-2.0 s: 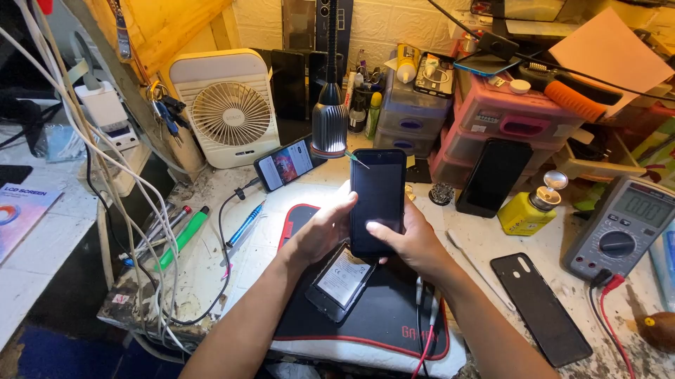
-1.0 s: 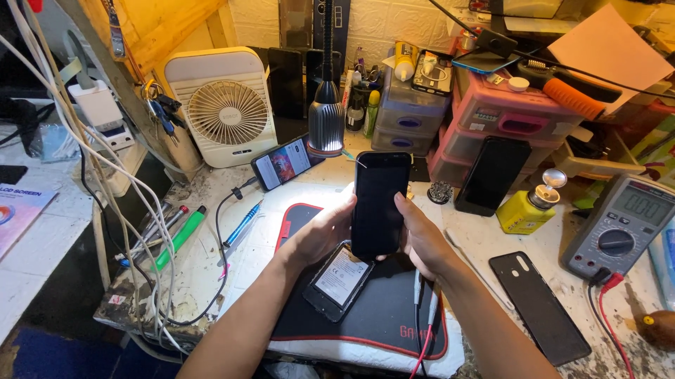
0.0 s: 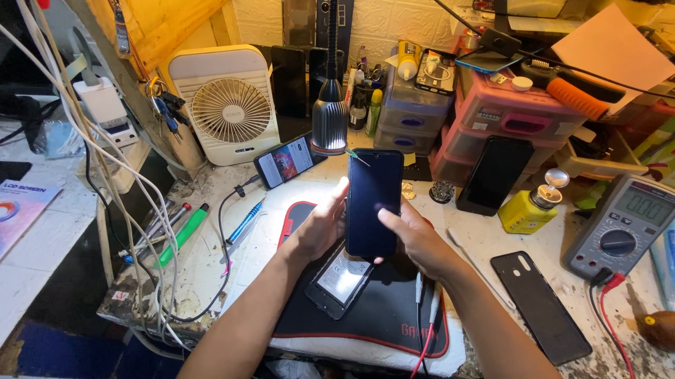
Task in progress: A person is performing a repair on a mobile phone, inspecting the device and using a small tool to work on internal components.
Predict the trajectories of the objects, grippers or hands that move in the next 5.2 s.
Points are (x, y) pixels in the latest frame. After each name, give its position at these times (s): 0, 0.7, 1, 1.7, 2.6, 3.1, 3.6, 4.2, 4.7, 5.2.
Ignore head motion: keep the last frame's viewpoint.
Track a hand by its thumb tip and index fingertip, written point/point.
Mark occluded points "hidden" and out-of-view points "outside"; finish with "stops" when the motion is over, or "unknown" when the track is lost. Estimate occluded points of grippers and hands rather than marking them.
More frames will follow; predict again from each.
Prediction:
black smartphone: (373, 202) (373, 202) (371, 204) (371, 204) (372, 203) (372, 203) (373, 202) (403, 189) (493, 165) (495, 168)
left hand: (342, 181)/(373, 185) (338, 186)/(371, 189) (359, 196)/(366, 181) (365, 187)/(371, 167) (359, 188)/(365, 170) (361, 187)/(363, 170) (349, 181)/(366, 174) (382, 209)/(383, 168) (358, 185)/(360, 160) (343, 182)/(346, 182)
right hand: (388, 214)/(383, 198) (397, 208)/(387, 194) (399, 207)/(387, 191) (395, 209)/(385, 190) (371, 231)/(370, 200) (369, 237)/(371, 203) (400, 214)/(390, 199) (379, 224)/(426, 165) (456, 191)/(527, 164) (457, 191)/(529, 151)

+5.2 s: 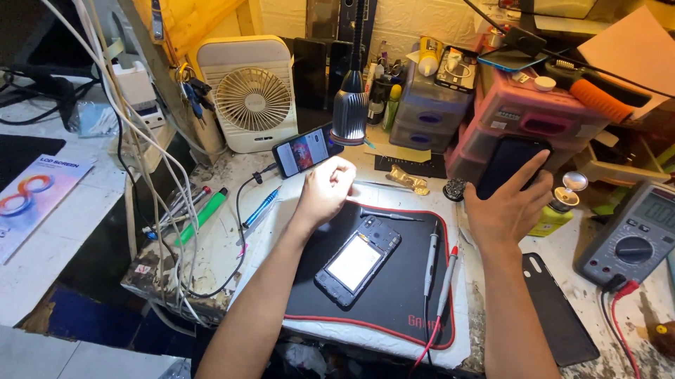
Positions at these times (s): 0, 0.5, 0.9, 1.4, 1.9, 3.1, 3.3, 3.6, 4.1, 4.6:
black smartphone: (512, 168) (511, 183) stops
purple-black phone back cover: (557, 314) (557, 314) (557, 314) (557, 314) (529, 277) (563, 311) (563, 311) (563, 311) (553, 294) (560, 282)
small silver screwdriver: (387, 216) (384, 213) (391, 213) (390, 202) (405, 207) stops
left hand: (357, 175)/(360, 175) (358, 210)/(361, 200) (363, 210)/(363, 207) (355, 197)/(351, 202) (373, 284)/(343, 250) (384, 285)/(354, 247) (385, 282)/(354, 248) (384, 281)/(353, 248) (377, 271)/(342, 241) (352, 230)/(344, 225)
right hand: (471, 189)/(547, 152) (408, 220)/(401, 207) (421, 212)/(418, 202) (403, 208)/(400, 204) (515, 269)/(526, 256) (642, 256)/(642, 278) (630, 247)/(629, 267) (629, 254)/(642, 259) (540, 315)/(572, 295) (585, 277)/(585, 269)

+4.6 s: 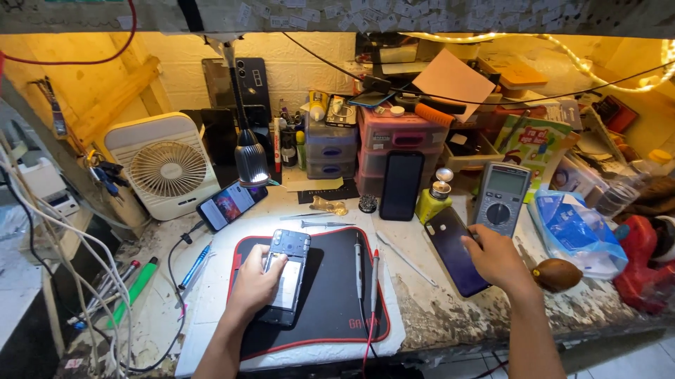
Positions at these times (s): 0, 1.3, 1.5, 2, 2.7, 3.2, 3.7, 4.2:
smartphone with removable back: (283, 277) (310, 218) (312, 219) (323, 220) (321, 218) (312, 211) (305, 209) (327, 249)
purple-black phone back cover: (458, 251) (335, 214) (336, 212) (328, 220) (321, 219) (311, 211) (305, 209) (326, 249)
left hand: (283, 255)/(277, 254) (300, 206)/(305, 200) (302, 211)/(305, 197) (305, 228)/(305, 201) (306, 216)/(305, 196) (293, 204)/(291, 186) (287, 199)/(291, 187) (317, 232)/(326, 206)
right hand: (464, 238)/(466, 233) (343, 208)/(340, 201) (343, 205)/(340, 199) (333, 213)/(329, 207) (330, 211)/(336, 200) (313, 227)/(319, 241) (316, 230)/(330, 250) (338, 206)/(340, 229)

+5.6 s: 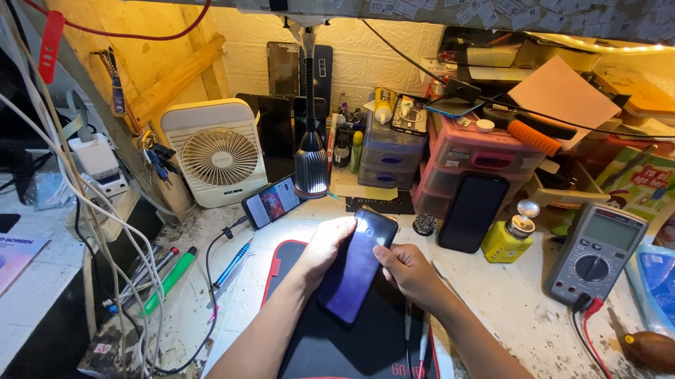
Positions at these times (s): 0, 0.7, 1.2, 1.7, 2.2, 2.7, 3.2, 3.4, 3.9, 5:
smartphone with removable back: (356, 265) (353, 256) (346, 243) (378, 209) (387, 210) (372, 239) (368, 284) (365, 292) (364, 293) (369, 261)
purple-black phone back cover: (356, 265) (353, 256) (346, 243) (378, 209) (387, 210) (372, 239) (368, 284) (365, 292) (364, 293) (369, 261)
left hand: (359, 221)/(367, 228) (344, 213)/(357, 222) (328, 206)/(341, 213) (369, 230)/(369, 266) (373, 236)/(368, 272) (362, 226)/(375, 231) (374, 235)/(373, 259) (377, 246)/(371, 272) (364, 237)/(362, 259) (364, 227)/(369, 249)
right hand: (376, 246)/(387, 281) (362, 264)/(383, 294) (355, 274)/(378, 296) (385, 239)/(394, 273) (393, 230)/(400, 266) (389, 239)/(392, 264) (380, 250)/(376, 273) (397, 230)/(389, 261) (395, 229)/(399, 269) (382, 245)/(395, 277)

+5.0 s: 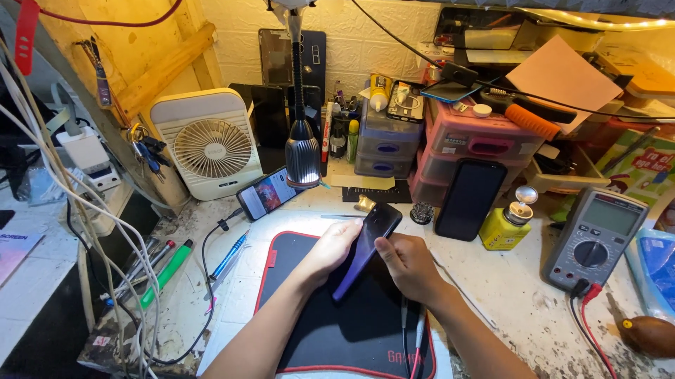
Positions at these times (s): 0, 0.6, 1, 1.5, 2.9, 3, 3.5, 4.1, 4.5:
smartphone with removable back: (365, 252) (349, 249) (368, 247) (367, 271) (384, 231) (381, 229) (378, 228) (382, 229) (388, 151)
purple-black phone back cover: (365, 252) (366, 249) (368, 247) (367, 271) (382, 234) hidden hidden hidden hidden
left hand: (360, 218)/(365, 240) (366, 219)/(369, 233) (360, 216)/(367, 227) (370, 217)/(377, 227) (371, 225)/(372, 256) (384, 240)/(385, 251) (364, 229)/(371, 227) (364, 239)/(368, 239) (364, 240)/(366, 233)
right hand: (378, 235)/(391, 267) (361, 248)/(367, 252) (382, 227)/(380, 252) (392, 211)/(392, 245) (394, 222)/(399, 194) (401, 213)/(402, 200) (391, 221)/(392, 217) (398, 224)/(399, 202) (403, 146)/(407, 135)

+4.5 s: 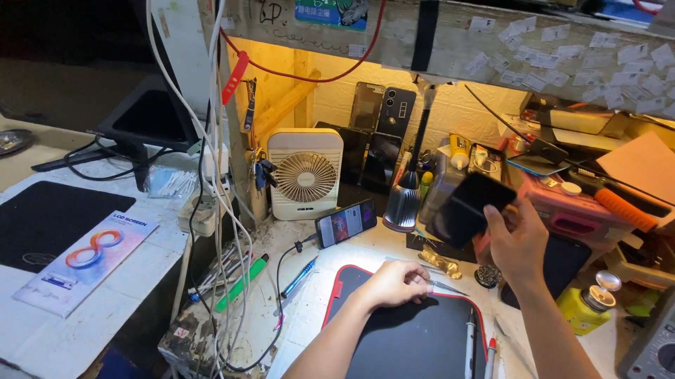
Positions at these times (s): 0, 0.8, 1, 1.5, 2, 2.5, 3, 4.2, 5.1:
smartphone with removable back: (471, 210) (380, 148) (380, 149) (382, 148) (383, 149) (384, 150) (383, 149) (472, 208) (631, 358)
left hand: (431, 291)/(431, 284) (420, 277)/(420, 282) (419, 277)/(419, 281) (418, 277)/(415, 283) (414, 278)/(416, 283) (413, 277)/(416, 281) (411, 279)/(412, 285) (421, 284)/(423, 290) (418, 288)/(422, 293)
right hand: (489, 208)/(493, 198) (367, 150)/(369, 152) (366, 152)/(369, 155) (366, 154)/(371, 158) (367, 156)/(374, 157) (373, 160)/(372, 164) (370, 157)/(370, 165) (497, 199)/(496, 217) outside/(663, 353)

